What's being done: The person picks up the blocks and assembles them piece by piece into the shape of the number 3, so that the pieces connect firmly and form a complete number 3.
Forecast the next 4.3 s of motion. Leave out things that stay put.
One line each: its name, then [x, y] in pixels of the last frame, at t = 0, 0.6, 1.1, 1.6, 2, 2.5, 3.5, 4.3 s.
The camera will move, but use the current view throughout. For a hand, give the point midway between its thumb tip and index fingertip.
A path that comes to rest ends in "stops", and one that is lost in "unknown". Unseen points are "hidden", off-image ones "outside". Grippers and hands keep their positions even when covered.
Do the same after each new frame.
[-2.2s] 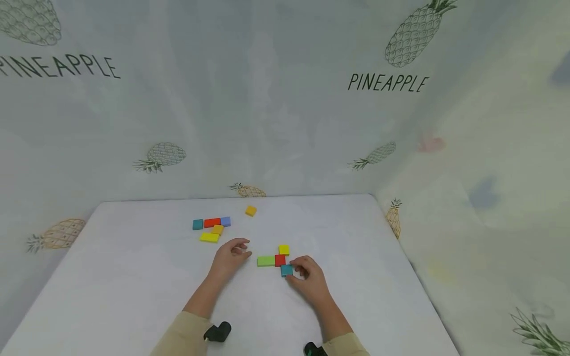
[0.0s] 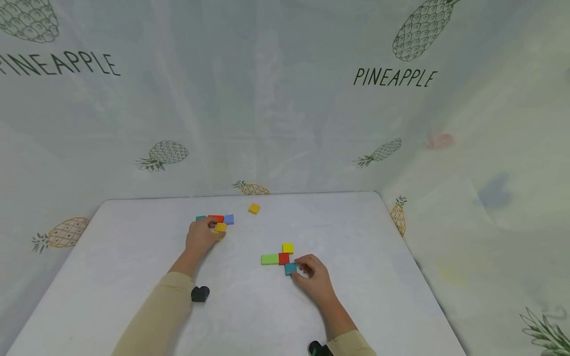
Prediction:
orange square block: [221, 227] [227, 226] [245, 240] [262, 255] [273, 269] [282, 282] [286, 285] [288, 284]
left hand: [218, 231] [225, 229] [244, 244] [262, 260] [274, 273] [284, 288] stops

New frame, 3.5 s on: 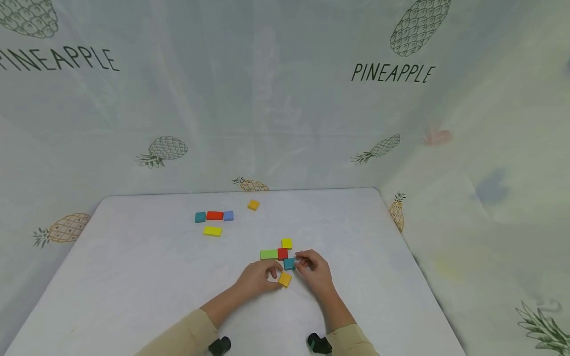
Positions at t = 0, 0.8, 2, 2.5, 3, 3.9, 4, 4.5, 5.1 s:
yellow rectangular block: [212, 231] [212, 231] [212, 231] [212, 231] [212, 231] [213, 234] [213, 234] [219, 238] [243, 252]
left hand: [283, 284] [285, 283] [272, 268] [235, 245] [215, 237] [213, 237] [214, 237] [221, 242] [246, 256]

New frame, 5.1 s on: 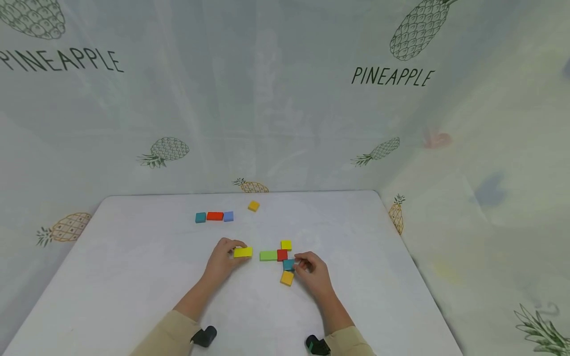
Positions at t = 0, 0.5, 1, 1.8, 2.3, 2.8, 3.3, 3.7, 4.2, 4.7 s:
yellow rectangular block: [243, 252] [259, 263] [270, 275] [270, 284] stops
left hand: [246, 257] [263, 268] [275, 280] [276, 290] [276, 290] [276, 290] [277, 289] [260, 273] [234, 251] [215, 233]

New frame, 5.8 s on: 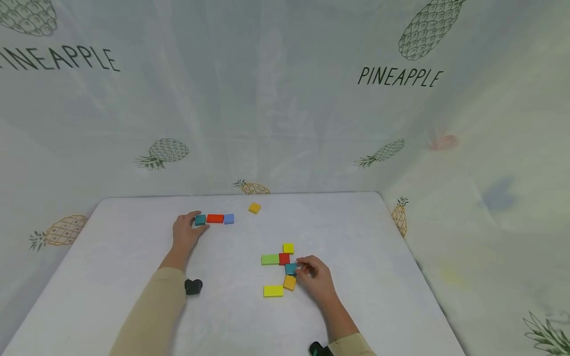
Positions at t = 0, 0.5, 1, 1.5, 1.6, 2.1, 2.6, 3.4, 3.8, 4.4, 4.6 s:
teal square block: [200, 220] [200, 220] [201, 222] [210, 230] [215, 232] [231, 247] [241, 263] [253, 287] [257, 291] stops
left hand: [201, 221] [201, 221] [202, 224] [212, 231] [216, 233] [235, 250] [247, 268] [259, 294] [262, 300] stops

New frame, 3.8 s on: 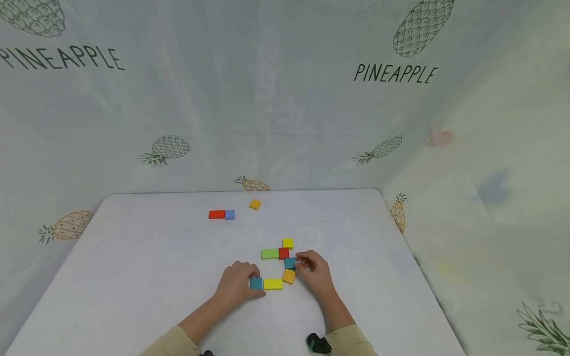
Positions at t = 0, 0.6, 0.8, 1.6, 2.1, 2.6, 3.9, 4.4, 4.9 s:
periwinkle blue square block: [230, 215] [230, 215] [230, 215] [230, 215] [230, 215] hidden [230, 215] [240, 214] [260, 220]
left hand: [262, 293] [263, 293] [263, 293] [264, 293] [253, 261] [242, 229] [230, 218] [242, 216] [262, 223]

